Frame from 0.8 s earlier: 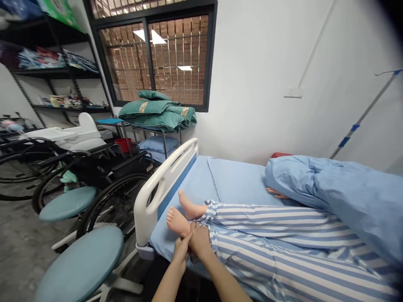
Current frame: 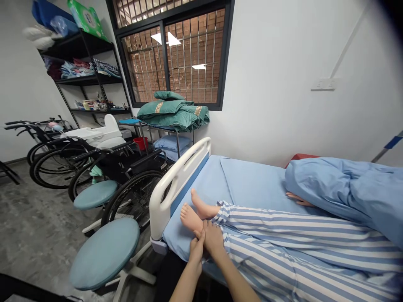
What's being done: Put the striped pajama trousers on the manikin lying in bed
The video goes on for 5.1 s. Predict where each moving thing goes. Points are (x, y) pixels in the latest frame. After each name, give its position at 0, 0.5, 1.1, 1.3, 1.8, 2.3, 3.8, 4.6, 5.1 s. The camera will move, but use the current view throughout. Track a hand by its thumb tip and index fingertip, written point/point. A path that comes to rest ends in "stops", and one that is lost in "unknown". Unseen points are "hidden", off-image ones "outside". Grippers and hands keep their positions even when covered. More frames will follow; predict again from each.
left hand: (205, 228)/(207, 232) (207, 223)/(209, 230) (188, 215)/(180, 205) (196, 200)/(193, 191) (196, 191)/(196, 193) (197, 192)/(195, 195) (196, 192)/(196, 192) (195, 194)/(192, 192) (188, 205)/(186, 205)
right hand: (198, 229)/(205, 226) (198, 234)/(203, 225) (205, 216)/(204, 209) (204, 213)/(204, 206) (203, 215)/(206, 204) (203, 217)/(206, 207) (203, 217)/(207, 207) (204, 218)/(206, 206) (205, 222)/(206, 207)

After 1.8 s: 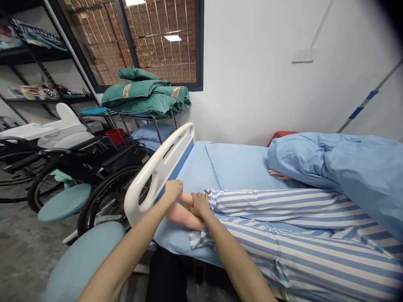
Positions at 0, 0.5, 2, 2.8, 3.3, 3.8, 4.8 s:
left hand: (180, 186)/(180, 187) (180, 187)/(179, 190) (179, 188)/(180, 188) (179, 190)/(176, 187) (171, 204)/(170, 204) (168, 206)/(167, 206) unknown
right hand: (191, 209)/(193, 197) (191, 212)/(193, 200) (191, 212)/(194, 200) (191, 212)/(193, 200) (193, 216)/(193, 201) (191, 216)/(190, 205) (189, 243)/(191, 222)

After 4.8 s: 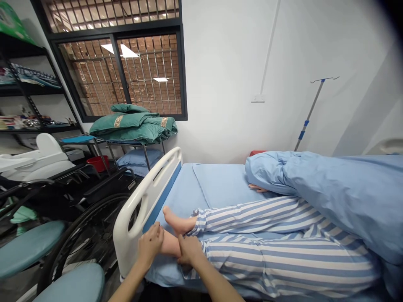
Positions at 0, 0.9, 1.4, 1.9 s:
right hand: (179, 264)/(181, 241) (180, 264)/(181, 242) (177, 252)/(178, 235) (181, 235)/(182, 217)

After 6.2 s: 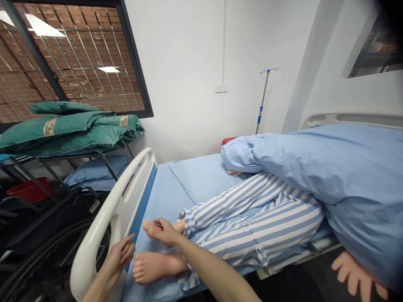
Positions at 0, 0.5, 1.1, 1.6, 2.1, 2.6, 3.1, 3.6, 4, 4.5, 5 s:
blue and white striped pajama trousers: (252, 222) (252, 222) (248, 216) (247, 213) (247, 214) (250, 214) (251, 216) (249, 215) stops
nursing manikin: hidden (158, 257) (156, 233) stops
left hand: (156, 234)/(153, 246) (159, 201)/(151, 216) (187, 211)/(188, 218) (184, 199)/(186, 207) (187, 204)/(190, 213) (193, 196)/(196, 203) (195, 199)/(197, 206) (204, 191)/(208, 196) (206, 191)/(209, 197) (214, 187)/(216, 192) (216, 188)/(217, 195)

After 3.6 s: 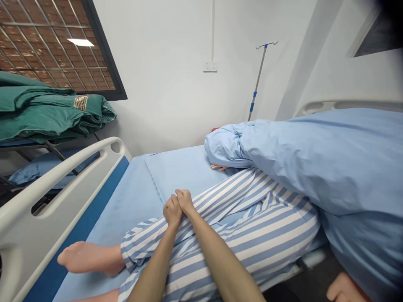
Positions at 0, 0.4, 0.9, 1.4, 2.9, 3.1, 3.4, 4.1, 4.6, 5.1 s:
left hand: (172, 195)/(178, 200) (174, 195)/(179, 202) (185, 189)/(189, 195) (188, 190)/(191, 199) (210, 177)/(212, 184) (210, 178)/(211, 185) (211, 177)/(212, 184) (218, 176)/(219, 183) (221, 167)/(225, 174) (224, 171)/(227, 179)
right hand: (177, 190)/(175, 200) (183, 184)/(185, 195) (187, 186)/(185, 196) (198, 181)/(199, 191) (212, 174)/(209, 182) (210, 172)/(210, 179) (218, 172)/(217, 180) (222, 165)/(220, 173) (227, 168)/(224, 176) (230, 164)/(227, 169)

